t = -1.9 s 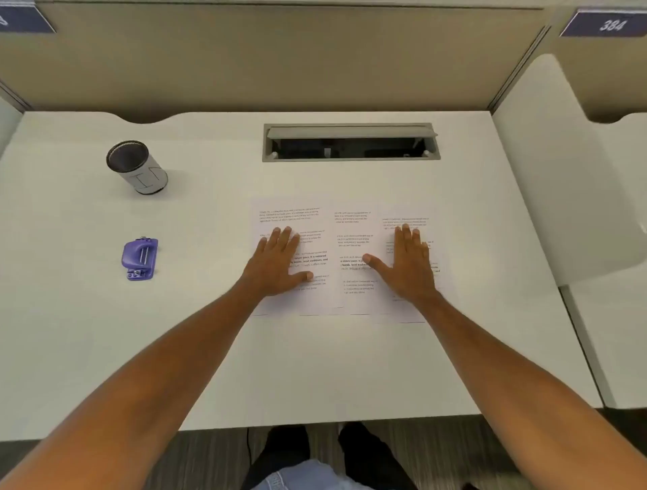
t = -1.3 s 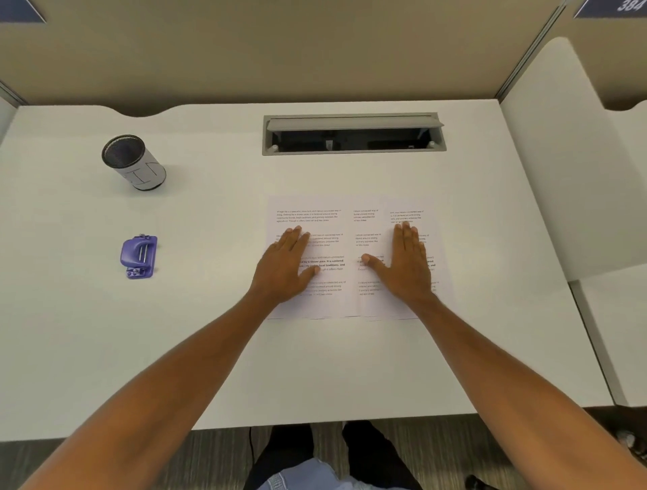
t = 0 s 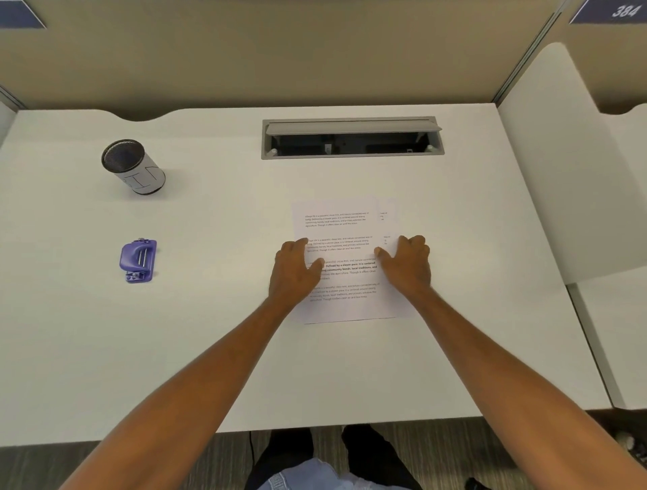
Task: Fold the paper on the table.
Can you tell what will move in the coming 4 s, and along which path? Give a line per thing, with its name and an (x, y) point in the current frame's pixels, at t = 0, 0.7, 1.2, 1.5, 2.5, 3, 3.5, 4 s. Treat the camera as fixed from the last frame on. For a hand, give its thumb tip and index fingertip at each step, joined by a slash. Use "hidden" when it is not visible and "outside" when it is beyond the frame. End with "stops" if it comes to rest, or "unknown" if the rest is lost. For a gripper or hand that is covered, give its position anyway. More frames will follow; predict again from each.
stack of printed white paper sheets: (351, 260) (353, 257) (354, 257) (353, 257) (352, 255) (345, 241) (335, 207) (336, 214)
left hand: (319, 260)/(302, 241) (324, 244)/(310, 238) (322, 276)/(318, 257) (325, 280)/(319, 261) (323, 279)/(319, 264) (311, 237)/(288, 227) (305, 205)/(297, 186) (308, 213)/(301, 196)
right hand: (380, 248)/(399, 250) (388, 247)/(399, 245) (390, 251)/(403, 243) (388, 248)/(400, 240) (364, 239)/(365, 231) (373, 238)/(372, 219) (364, 218)/(369, 198) (355, 225)/(362, 206)

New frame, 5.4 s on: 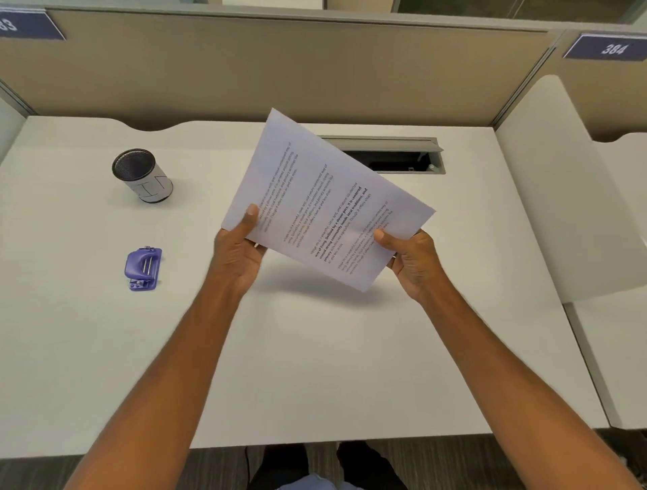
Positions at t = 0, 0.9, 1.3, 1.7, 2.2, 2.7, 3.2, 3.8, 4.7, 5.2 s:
stack of printed white paper sheets: (323, 205) (323, 250) (324, 254) (315, 212) (338, 202) (323, 225) (324, 242) (281, 196) (313, 231) (317, 254)
left hand: (258, 210)/(259, 198) (286, 257)/(276, 238) (286, 256)/(276, 238) (279, 243)/(268, 220) (271, 241)/(272, 227) (302, 236)/(298, 218) (303, 243)/(296, 224) (275, 229)/(260, 204) (255, 226)/(256, 215) (276, 258)/(270, 241)
right hand: (373, 237)/(381, 217) (368, 258)/(372, 242) (370, 266)/(374, 250) (371, 253)/(373, 239) (351, 241)/(357, 219) (349, 243)/(349, 226) (346, 253)/(350, 235) (357, 246)/(359, 231) (366, 236)/(373, 219) (358, 259)/(366, 241)

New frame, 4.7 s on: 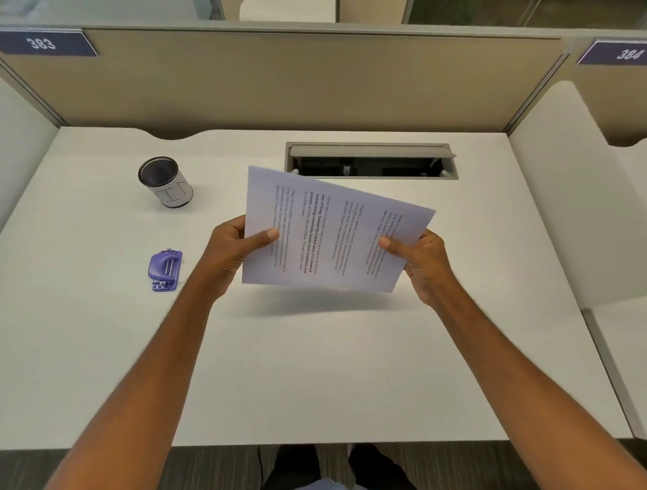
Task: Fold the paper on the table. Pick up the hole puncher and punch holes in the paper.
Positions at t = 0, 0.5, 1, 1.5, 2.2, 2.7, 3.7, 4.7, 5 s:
stack of printed white paper sheets: (330, 234) (333, 257) (336, 259) (337, 257) (333, 206) (348, 221) (317, 251) (291, 263) (293, 261)
left hand: (274, 229)/(274, 219) (293, 260)/(287, 244) (299, 258)/(292, 242) (299, 256)/(292, 239) (299, 251)/(285, 229) (281, 250)/(287, 244) (282, 257)/(285, 252) (155, 262)/(154, 263) (161, 262)/(161, 262)
right hand: (381, 240)/(388, 223) (373, 262)/(380, 245) (376, 266)/(382, 247) (374, 268)/(380, 248) (355, 243)/(361, 224) (365, 240)/(371, 219) (340, 257)/(342, 239) (307, 264)/(311, 249) (310, 264)/(312, 248)

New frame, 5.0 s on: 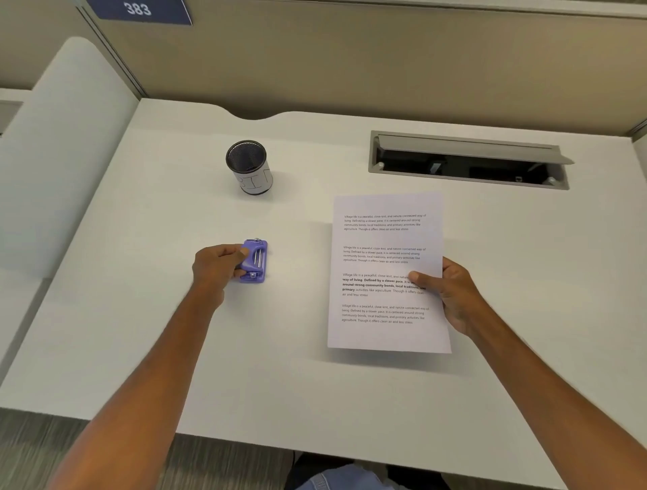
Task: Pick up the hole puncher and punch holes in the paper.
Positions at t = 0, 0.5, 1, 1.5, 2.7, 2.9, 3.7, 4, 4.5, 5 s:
stack of printed white paper sheets: (388, 271) (418, 271) (472, 292) (476, 295) (457, 294) stops
purple hole puncher: (252, 261) (321, 264) (391, 276) (409, 283) (407, 284) stops
left hand: (244, 254)/(243, 253) (313, 256)/(313, 256) (385, 269)/(383, 269) (405, 275)/(402, 277) (405, 278)/(401, 278) (405, 278)/(400, 279) (405, 277)/(401, 278) (405, 279)/(401, 278) (415, 281)/(394, 284) (406, 282)/(388, 283)
right hand: (410, 277)/(409, 258) (441, 280)/(440, 261) (498, 300)/(495, 281) (502, 307)/(498, 288) (482, 302)/(479, 285) (482, 303)/(479, 287) (507, 298)/(500, 289) (510, 295)/(508, 286) (495, 299)/(496, 297) (517, 311)/(514, 311)

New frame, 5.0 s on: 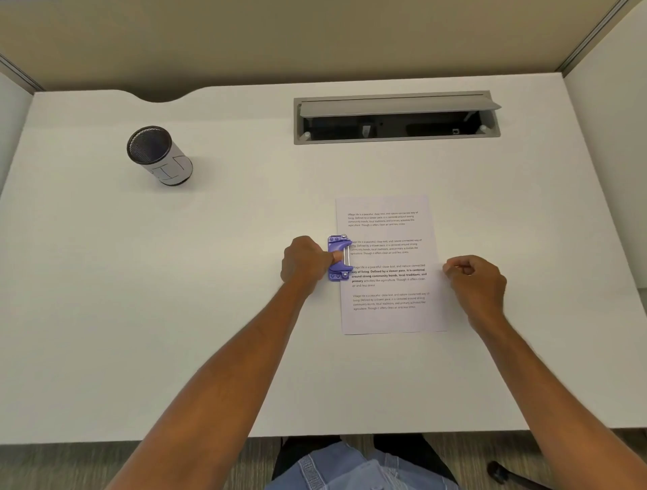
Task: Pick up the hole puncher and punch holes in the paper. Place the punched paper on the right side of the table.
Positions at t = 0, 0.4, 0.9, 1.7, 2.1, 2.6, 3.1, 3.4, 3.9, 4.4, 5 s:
stack of printed white paper sheets: (388, 263) (388, 263) (388, 263) (387, 262) (387, 263) (390, 261) (424, 257) (438, 253) (445, 244) (503, 219) (542, 200)
left hand: (339, 256)/(319, 260) (339, 256)/(319, 259) (348, 252)/(326, 257) (390, 352)/(380, 306) (389, 360)/(380, 310) (388, 355)/(379, 308) (354, 299)/(358, 297) (375, 286)/(380, 283) (380, 272)/(383, 269) (455, 243)/(457, 244) (509, 220)/(505, 223)
right hand: (449, 269)/(446, 269) (446, 266)/(443, 266) (448, 269)/(447, 269) (443, 303)/(453, 292) (432, 289)/(446, 282) (431, 278)/(435, 272) (467, 286)/(470, 274) (483, 285)/(487, 272) (495, 275)/(500, 261) (550, 242)/(555, 229) (592, 215)/(595, 205)

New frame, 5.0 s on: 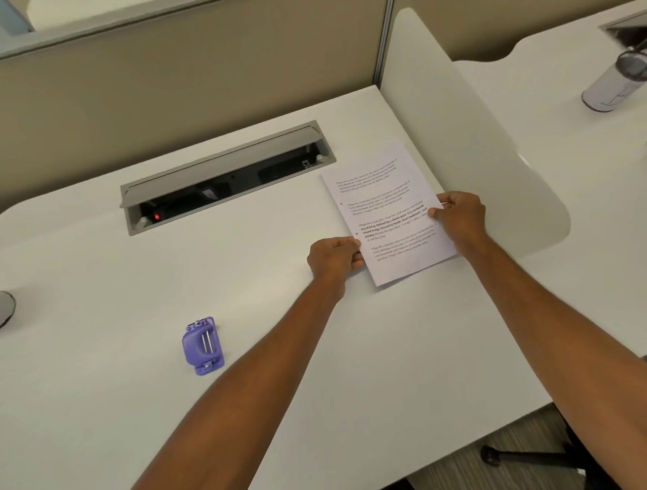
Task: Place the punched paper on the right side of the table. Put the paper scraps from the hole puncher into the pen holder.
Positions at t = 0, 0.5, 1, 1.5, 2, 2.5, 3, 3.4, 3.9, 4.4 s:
stack of printed white paper sheets: (389, 211) (392, 212) (392, 211) (392, 210) (400, 203) stops
purple hole puncher: (203, 346) (203, 346) (203, 346) (203, 346) (203, 346) (202, 346) (204, 344) (211, 339) (183, 349) (58, 391)
left hand: (358, 246)/(358, 249) (361, 241)/(361, 245) (358, 234)/(359, 249) (341, 245)/(341, 254) (225, 290)/(236, 287) (179, 347)/(177, 346) (190, 357)/(189, 357) (197, 355)/(198, 343) (162, 364)/(162, 351) (6, 416)/(29, 403)
right hand: (431, 214)/(432, 203) (437, 208)/(448, 206) (437, 210)/(447, 207) (411, 210)/(422, 198) (275, 259)/(281, 245) (219, 340)/(213, 348) (215, 343)/(222, 351) (219, 342)/(215, 348) (189, 347)/(187, 354) (66, 393)/(66, 400)

